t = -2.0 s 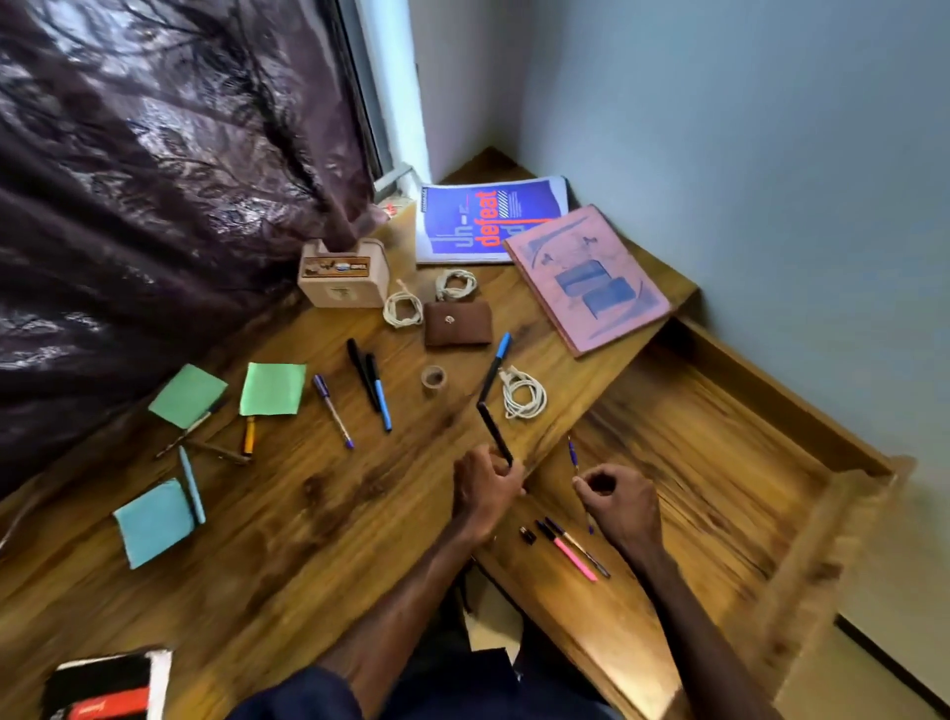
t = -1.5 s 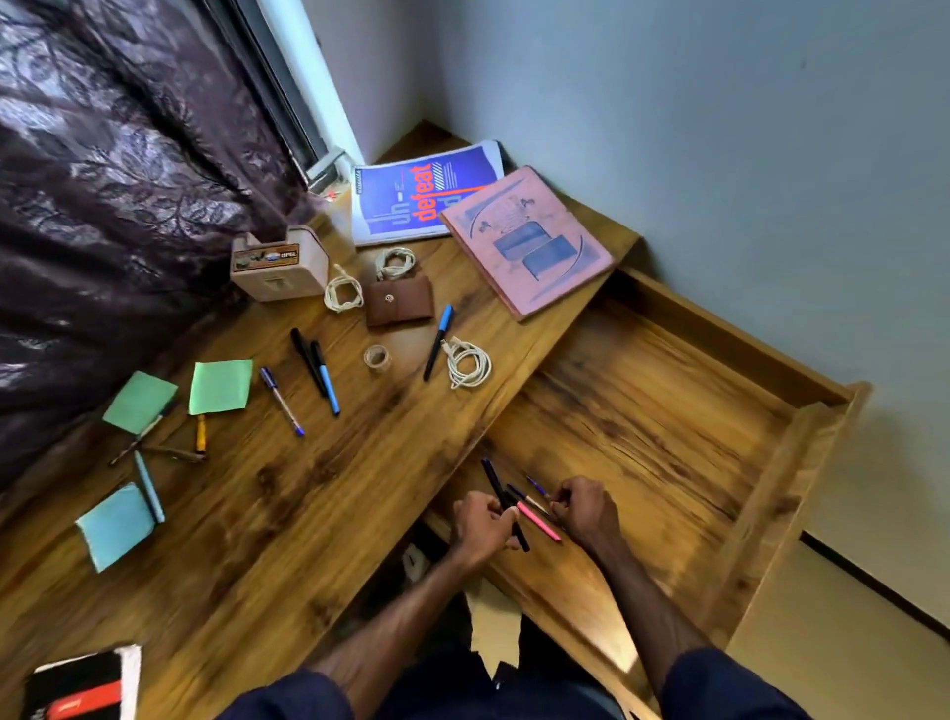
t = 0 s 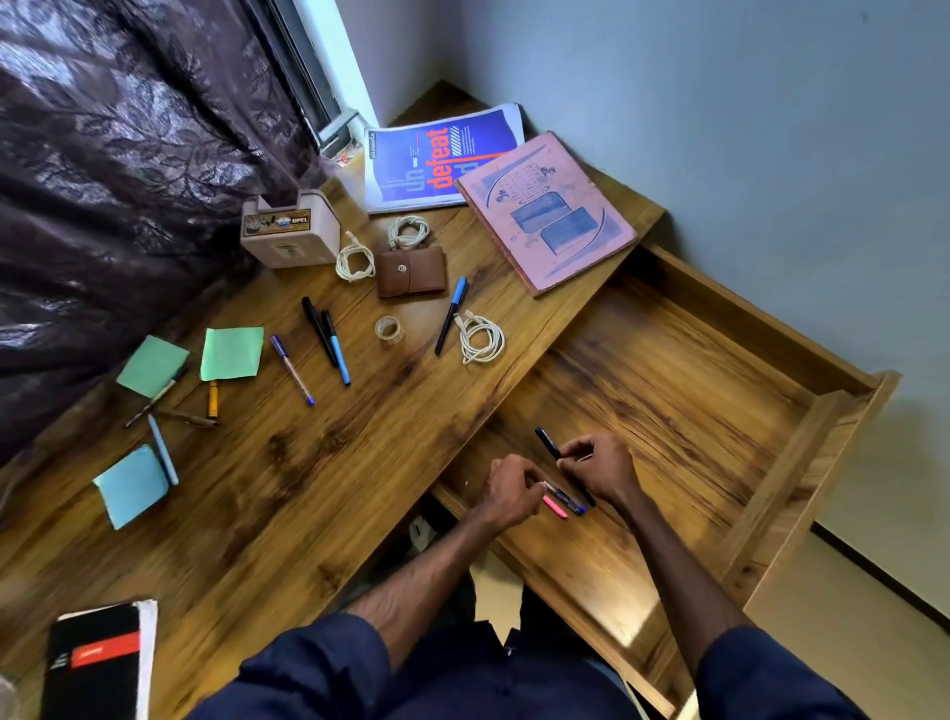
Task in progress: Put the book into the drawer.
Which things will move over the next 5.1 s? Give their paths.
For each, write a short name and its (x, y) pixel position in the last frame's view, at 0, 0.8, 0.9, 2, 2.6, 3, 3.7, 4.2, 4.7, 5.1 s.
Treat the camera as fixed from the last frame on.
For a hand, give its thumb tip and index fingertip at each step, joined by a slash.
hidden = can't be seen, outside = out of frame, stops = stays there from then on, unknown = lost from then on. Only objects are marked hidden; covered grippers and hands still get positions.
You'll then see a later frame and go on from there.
clear pen with blue cap: (292, 370) (292, 370) (292, 370) (275, 363) (399, 422) (601, 555) (598, 561) (608, 567) stops
blue pen with black cap: (337, 347) (337, 347) (337, 347) (333, 344) (469, 417) (625, 520) (621, 551) (620, 549) (615, 549) hidden
left hand: (545, 485)/(542, 482) (518, 493)/(520, 493) (518, 493)/(519, 492) (289, 382)/(284, 392) (416, 437)/(412, 447) (619, 578)/(609, 575) (601, 560)/(594, 573) (605, 565)/(596, 569) (610, 545)/(590, 557) (585, 535)/(577, 549)
right hand: (561, 466)/(561, 457) (565, 476)/(568, 462) (565, 474)/(568, 461) (339, 372)/(350, 369) (472, 454)/(476, 448) (639, 559)/(642, 555) (634, 570)/(638, 560) (637, 567)/(639, 561) (625, 547)/(627, 544) (589, 517)/(586, 520)

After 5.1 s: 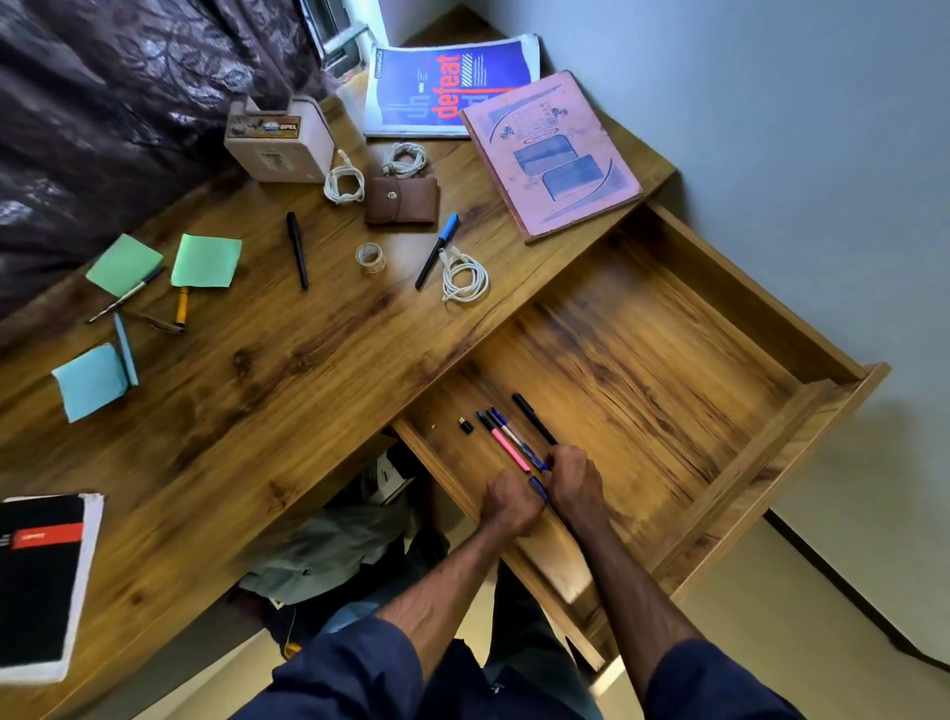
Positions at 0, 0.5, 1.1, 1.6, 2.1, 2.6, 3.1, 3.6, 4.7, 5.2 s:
black capped pen: (297, 249) (297, 249) (297, 249) (297, 249) (297, 249) (297, 249) (297, 249) (292, 244) (531, 442) (545, 450)
black pen with blue cap: (436, 251) (436, 251) (436, 251) (436, 251) (436, 251) (436, 251) (434, 246) (404, 309) (607, 484) (604, 495)
left hand: (543, 488)/(533, 501) (535, 506)/(528, 503) (533, 503)/(529, 502) (535, 503)/(529, 502) (531, 497)/(525, 498) (406, 383)/(409, 388) (277, 322)/(279, 328) (292, 261)/(272, 256) (540, 473)/(531, 475) (548, 480)/(538, 482)
right hand: (551, 473)/(548, 475) (550, 470)/(553, 472) (552, 466)/(556, 469) (560, 454)/(562, 450) (555, 445)/(559, 440) (436, 341)/(444, 341) (395, 275)/(403, 278) (384, 346)/(392, 332) (621, 503)/(628, 498) (633, 510)/(630, 504)

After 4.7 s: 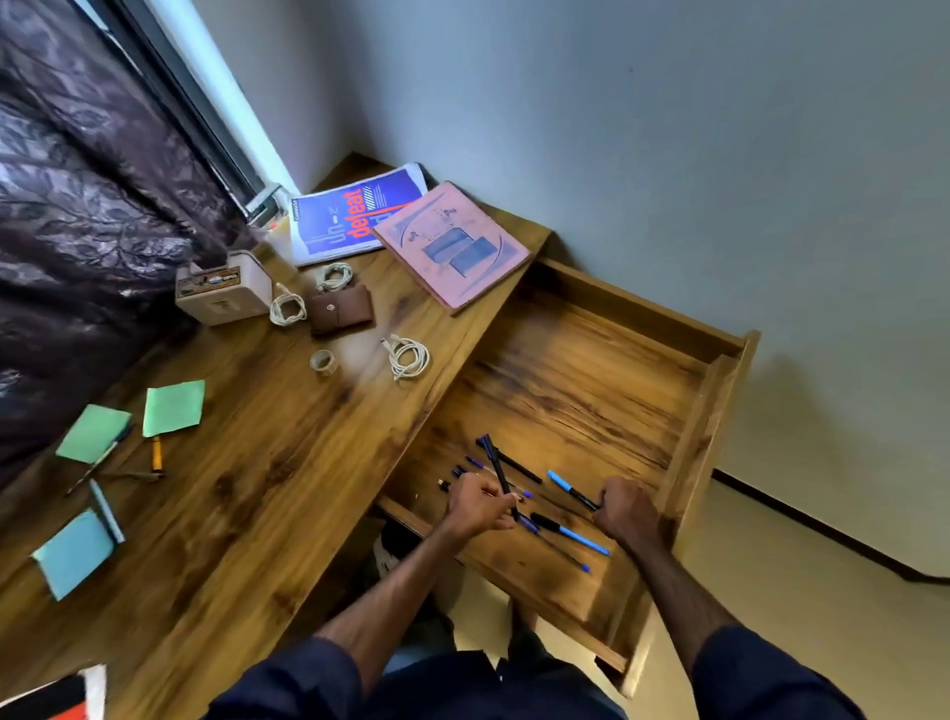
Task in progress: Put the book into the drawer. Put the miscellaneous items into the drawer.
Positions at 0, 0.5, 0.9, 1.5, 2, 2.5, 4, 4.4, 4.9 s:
black capped pen: (500, 477) (510, 481) (528, 473) (508, 481) (510, 482) (553, 470) (585, 500) stops
black pen with blue cap: (579, 496) (581, 507) (577, 519) stops
left hand: (516, 501)/(510, 507) (526, 506)/(519, 512) (542, 494)/(531, 503) (519, 507)/(512, 514) (520, 507)/(515, 512) (558, 500)/(549, 504) (255, 500)/(264, 501) (113, 569)/(108, 563) (86, 527)/(73, 517)
right hand: (596, 508)/(600, 502) (609, 512)/(605, 508) (530, 466)/(534, 470) (582, 530)/(581, 525) (584, 526)/(580, 517) (547, 469)/(549, 470) (272, 472)/(281, 465) (217, 562)/(206, 529) (91, 480)/(113, 464)

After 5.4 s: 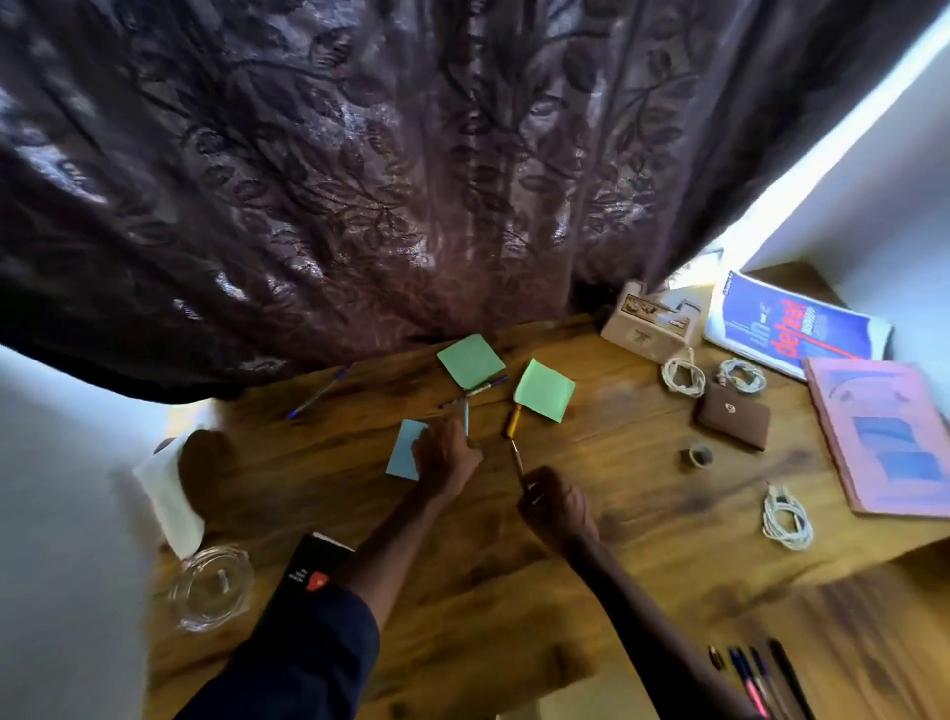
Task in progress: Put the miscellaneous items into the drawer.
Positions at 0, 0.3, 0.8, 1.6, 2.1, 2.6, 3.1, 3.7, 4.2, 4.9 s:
light blue pen: (466, 430) (573, 500) (814, 694) (820, 699) (825, 710) outside outside outside outside outside
brown metallic pen: (521, 471) (611, 522) (845, 707) (816, 690) (811, 689) (816, 690) stops
left hand: (471, 439)/(459, 431) (586, 498)/(571, 510) (844, 707)/(820, 709) (845, 708)/(827, 709) (849, 716)/(831, 717) outside outside outside (845, 711)/(843, 715) (540, 499)/(539, 498)
right hand: (524, 504)/(527, 486) (615, 537)/(607, 542) outside/(857, 719) (844, 717)/(839, 711) (847, 712)/(839, 697) outside outside outside (899, 710)/(914, 703) (589, 533)/(592, 513)

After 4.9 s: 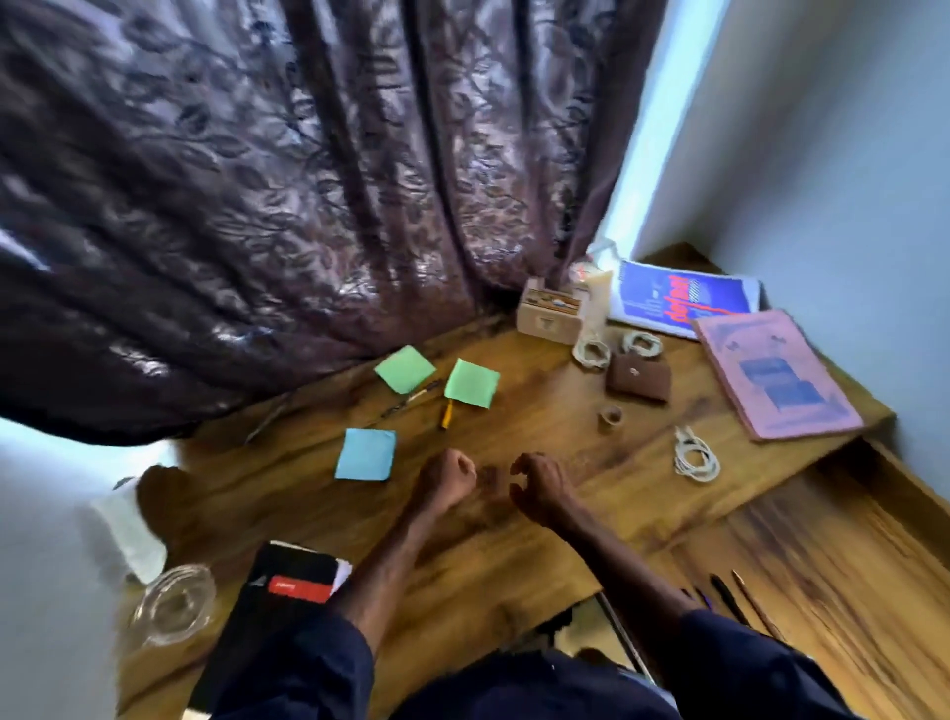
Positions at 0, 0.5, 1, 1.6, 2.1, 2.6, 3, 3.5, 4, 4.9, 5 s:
orange utility cutter: (447, 414) (449, 408) (448, 425) (473, 418) (539, 451) (667, 536) (823, 631) (885, 663) (902, 697) outside (924, 679)
silver and dark blue pen: (411, 399) (411, 399) (410, 391) (437, 424) (532, 452) (655, 516) (761, 590) (770, 602) (773, 609) (770, 596) (770, 596)
left hand: (471, 473)/(472, 473) (409, 471)/(412, 457) (406, 401)/(394, 383) (433, 431)/(429, 428) (538, 453)/(538, 457) (676, 526)/(651, 516) (775, 597)/(768, 600) (793, 601)/(763, 593) (797, 600)/(764, 600) (800, 627)/(787, 625) (799, 629)/(790, 630)
right hand: (516, 493)/(518, 477) (442, 414)/(456, 417) (459, 433)/(475, 435) (476, 434)/(482, 453) (555, 477)/(546, 492) (663, 543)/(652, 548) (804, 642)/(804, 656) (867, 670)/(868, 676) (891, 713)/(896, 714) (925, 671)/(935, 664) (891, 683)/(901, 674)

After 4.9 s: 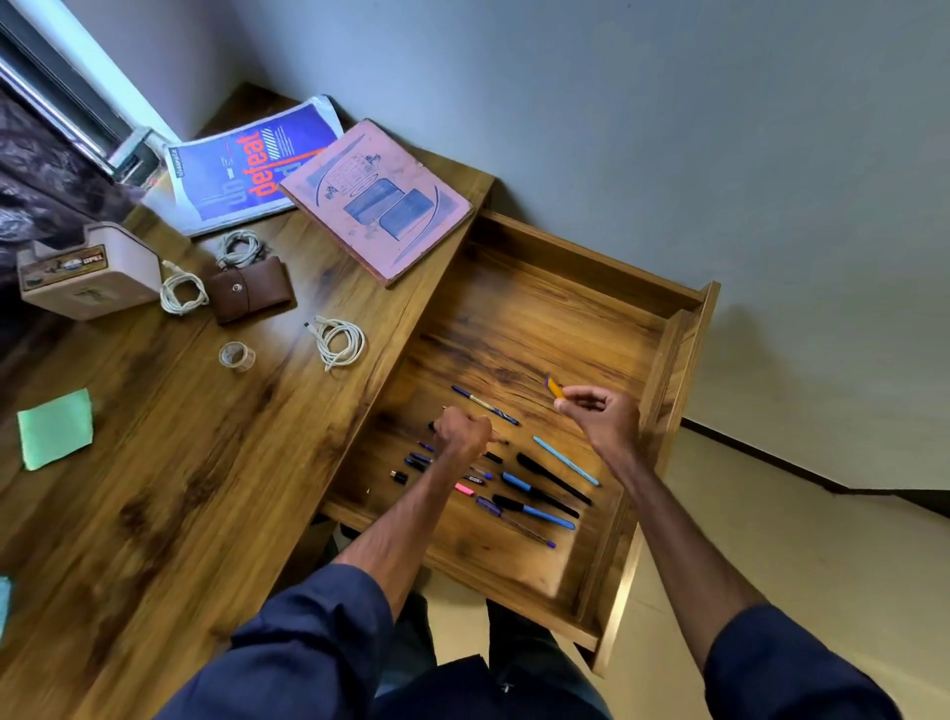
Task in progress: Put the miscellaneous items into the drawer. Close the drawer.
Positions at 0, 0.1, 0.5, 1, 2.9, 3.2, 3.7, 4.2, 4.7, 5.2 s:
orange utility cutter: (561, 393) (556, 414) (563, 442) (581, 464) stops
clear pen with purple cap: hidden hidden hidden hidden hidden outside (112, 455) (293, 396) (523, 420) (584, 436)
left hand: (488, 426)/(482, 430) (487, 429)/(483, 434) (472, 443)/(471, 449) (458, 443)/(458, 449) unknown
right hand: (558, 405)/(566, 392) (552, 424)/(557, 412) (563, 449)/(563, 438) (532, 436)/(532, 422) unknown

